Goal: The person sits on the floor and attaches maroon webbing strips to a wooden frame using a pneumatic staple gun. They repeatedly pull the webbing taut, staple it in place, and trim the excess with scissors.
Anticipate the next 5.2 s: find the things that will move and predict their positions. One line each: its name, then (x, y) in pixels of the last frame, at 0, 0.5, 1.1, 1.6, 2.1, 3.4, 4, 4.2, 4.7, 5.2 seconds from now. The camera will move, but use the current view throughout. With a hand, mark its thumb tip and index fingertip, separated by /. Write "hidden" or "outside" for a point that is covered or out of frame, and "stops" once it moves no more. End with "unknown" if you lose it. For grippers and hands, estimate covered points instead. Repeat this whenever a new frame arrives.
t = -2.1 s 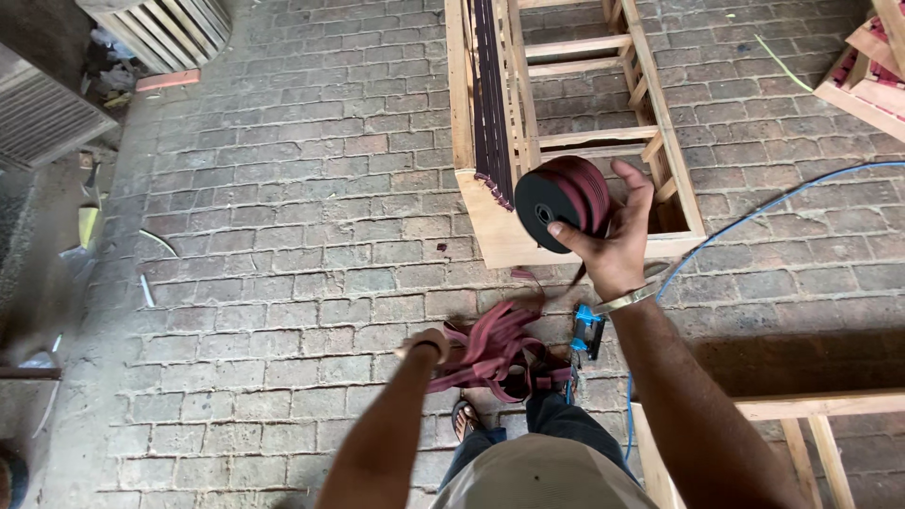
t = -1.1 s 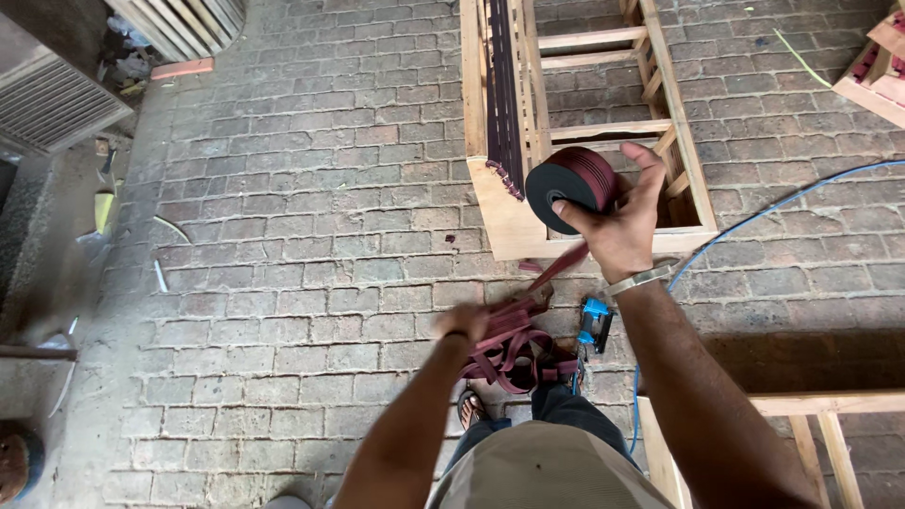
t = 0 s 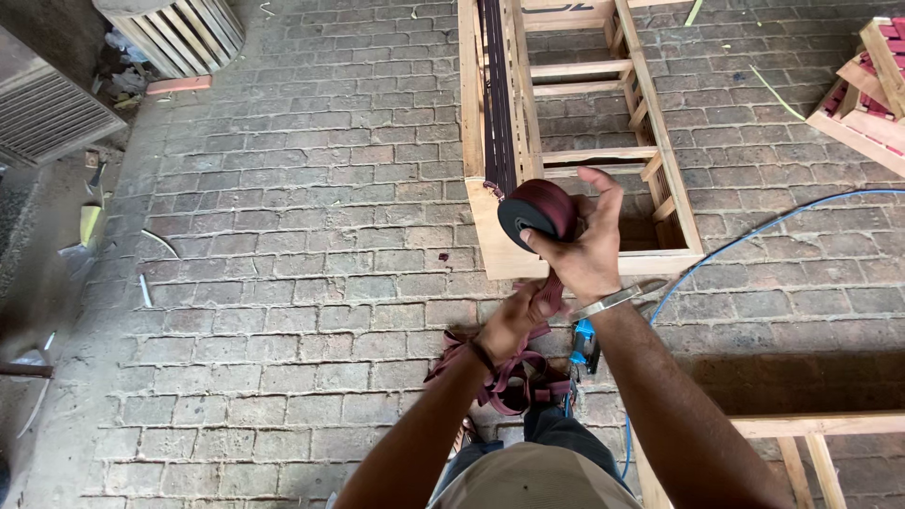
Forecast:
maroon webbing strip: (515, 365) (502, 359) (504, 357) (501, 355) (503, 359) (504, 360) (509, 362) (507, 354) (483, 332) (486, 319)
webbing roll with black core: (537, 215) (527, 214) (527, 204) (544, 205) (533, 213) (554, 209) (559, 211) (566, 212) (602, 253) (439, 215)
left hand: (552, 300)/(558, 283) (530, 298)/(512, 260) (535, 301)/(512, 243) (512, 325)/(489, 296) (549, 276)/(541, 233) (558, 296)/(550, 276) (557, 286)/(553, 256) (540, 267)/(549, 259) (438, 284)/(450, 290) (498, 322)/(505, 325)
right hand: (526, 229)/(584, 172) (513, 233)/(566, 172) (513, 228)/(570, 168) (528, 222)/(587, 165) (517, 229)/(573, 172) (529, 222)/(600, 167) (542, 222)/(611, 173) (553, 226)/(623, 176) (614, 244)/(601, 246) (516, 308)/(511, 320)

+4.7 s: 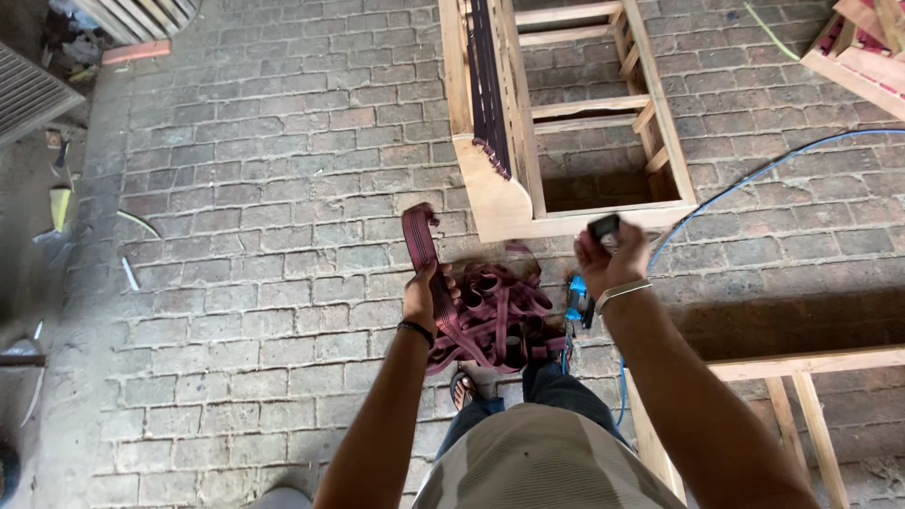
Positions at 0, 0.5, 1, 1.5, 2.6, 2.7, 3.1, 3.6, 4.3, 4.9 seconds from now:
maroon webbing strip: (484, 314) (487, 300) (520, 302) (533, 265) (510, 290) (511, 290) (532, 265) (547, 231) (535, 138) (554, 48)
webbing roll with black core: (605, 229) (435, 194) (435, 194) hidden hidden hidden hidden hidden hidden hidden
blue pneumatic staple gun: (577, 301) (577, 301) (577, 301) (577, 301) (570, 280) (569, 280) (597, 260) (818, 49) outside outside
left hand: (436, 266)/(449, 273) (499, 302)/(506, 306) (516, 336)/(517, 347) (556, 281)/(546, 285) (511, 283)/(512, 287) (510, 283)/(511, 285) (524, 264)/(519, 266) (549, 184)/(543, 182) (530, 89)/(532, 88) (540, 1)/outside
right hand: (618, 219)/(605, 221) (517, 288)/(513, 301) (570, 267)/(562, 264) (568, 289)/(568, 280) (552, 331)/(567, 324) (550, 330)/(568, 323) (571, 322)/(585, 318) (673, 246)/(679, 232) (713, 70)/(697, 36) outside

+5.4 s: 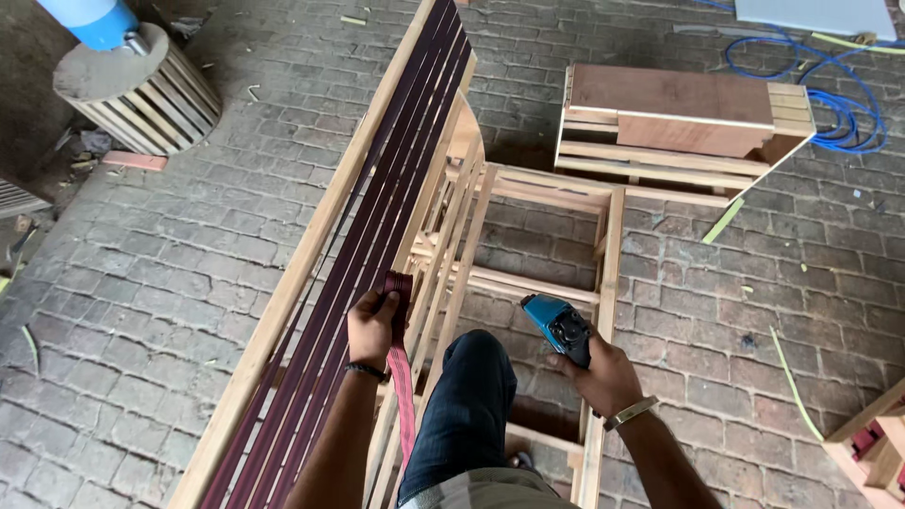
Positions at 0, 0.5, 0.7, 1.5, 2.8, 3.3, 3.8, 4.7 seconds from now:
maroon webbing strip: (399, 361) (422, 195) (427, 152) (440, 119) (416, 164) (417, 163) (423, 161) (427, 162)
blue pneumatic staple gun: (560, 328) (550, 151) (538, 102) (478, 93) (441, 142) (441, 142) (440, 138) (451, 131)
left hand: (395, 290)/(399, 291) (423, 144)/(426, 142) (430, 109)/(431, 104) (439, 116)/(436, 121) (421, 155)/(422, 161) (422, 156)/(419, 159) (423, 161)/(418, 163) (438, 161)/(440, 167)
right hand: (550, 354)/(572, 318) (539, 156)/(554, 130) (528, 103)/(540, 88) (475, 92)/(479, 95) (438, 143)/(442, 144) (438, 144)/(444, 144) (437, 139)/(442, 141) (449, 130)/(452, 133)

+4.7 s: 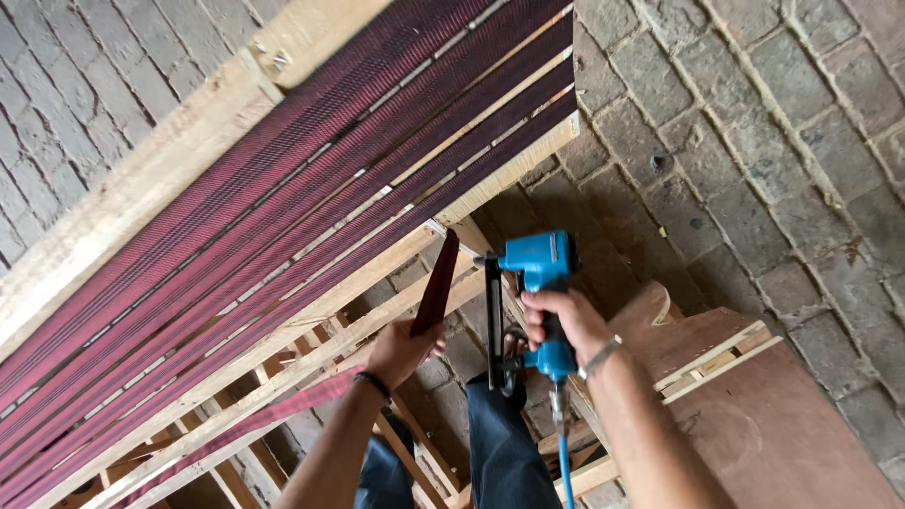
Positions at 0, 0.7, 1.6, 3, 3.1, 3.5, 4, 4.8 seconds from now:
maroon webbing strip: (434, 294) (430, 421) outside outside outside outside outside outside
blue pneumatic staple gun: (537, 290) outside outside outside outside outside outside outside
left hand: (444, 331)/(443, 336) outside outside outside outside outside outside outside
right hand: (523, 302)/(528, 306) outside outside outside outside outside outside outside

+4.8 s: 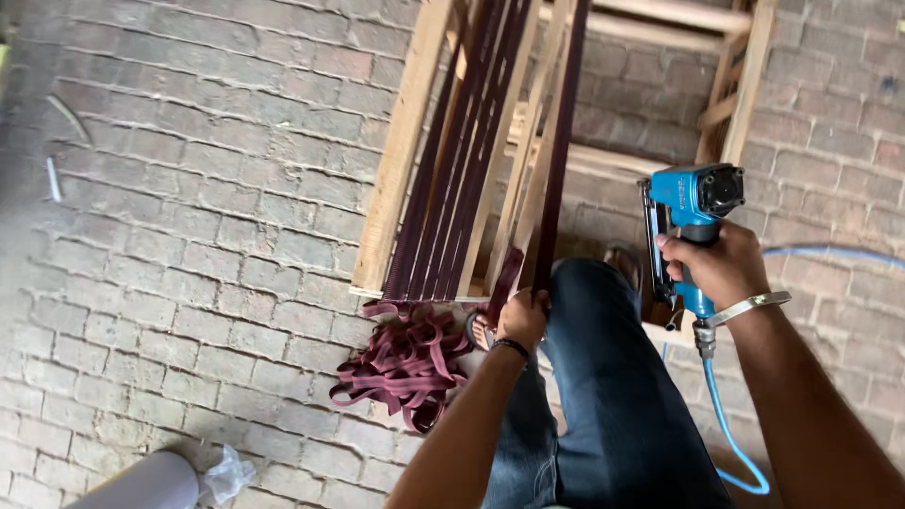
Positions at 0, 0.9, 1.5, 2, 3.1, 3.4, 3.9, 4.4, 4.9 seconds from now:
maroon webbing strip: (543, 269) (490, 305) (476, 310) (478, 304) (473, 305) (474, 301) (468, 286) stops
blue pneumatic staple gun: (690, 223) (548, 360) (499, 351) (483, 339) (486, 347) (489, 348) (482, 336) (475, 338) (473, 339)
left hand: (541, 296)/(540, 304) (483, 310)/(480, 317) (470, 313)/(464, 317) (466, 310)/(458, 312) (465, 314)/(455, 318) (461, 314)/(452, 320) (458, 294)/(448, 296) stops
right hand: (661, 244)/(671, 247) (531, 364)/(533, 369) (481, 353)/(487, 352) (468, 345)/(474, 331) (470, 350)/(477, 338) (469, 354)/(478, 339) (465, 344)/(475, 328) (458, 344)/(468, 331) (456, 343)/(467, 330)

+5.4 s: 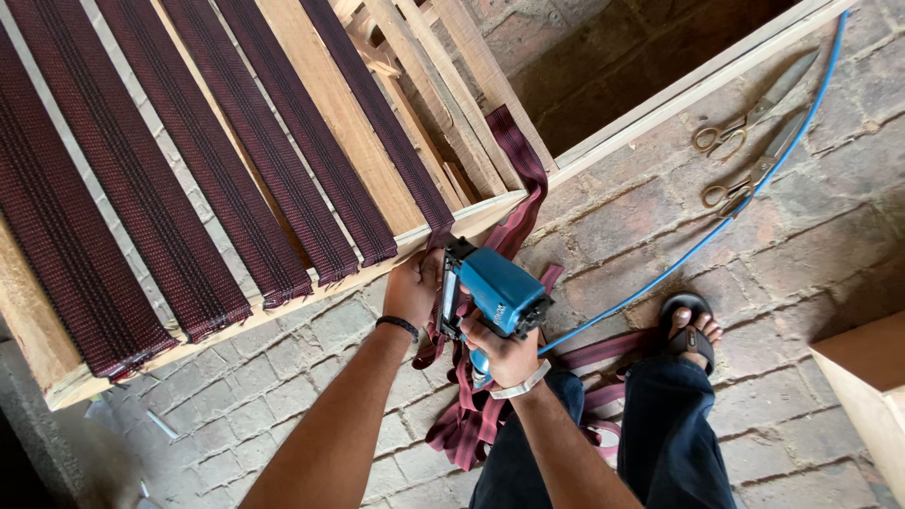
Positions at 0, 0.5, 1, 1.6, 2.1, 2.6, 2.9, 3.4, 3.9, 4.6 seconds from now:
maroon webbing strip: (440, 230) (432, 293) hidden hidden hidden hidden hidden hidden hidden hidden
blue pneumatic staple gun: (491, 298) (799, 431) hidden hidden hidden hidden hidden hidden hidden hidden
left hand: (436, 251)/(438, 260) (454, 328)/(412, 312) unknown
right hand: (465, 326)/(470, 295) (737, 457)/(731, 418) unknown

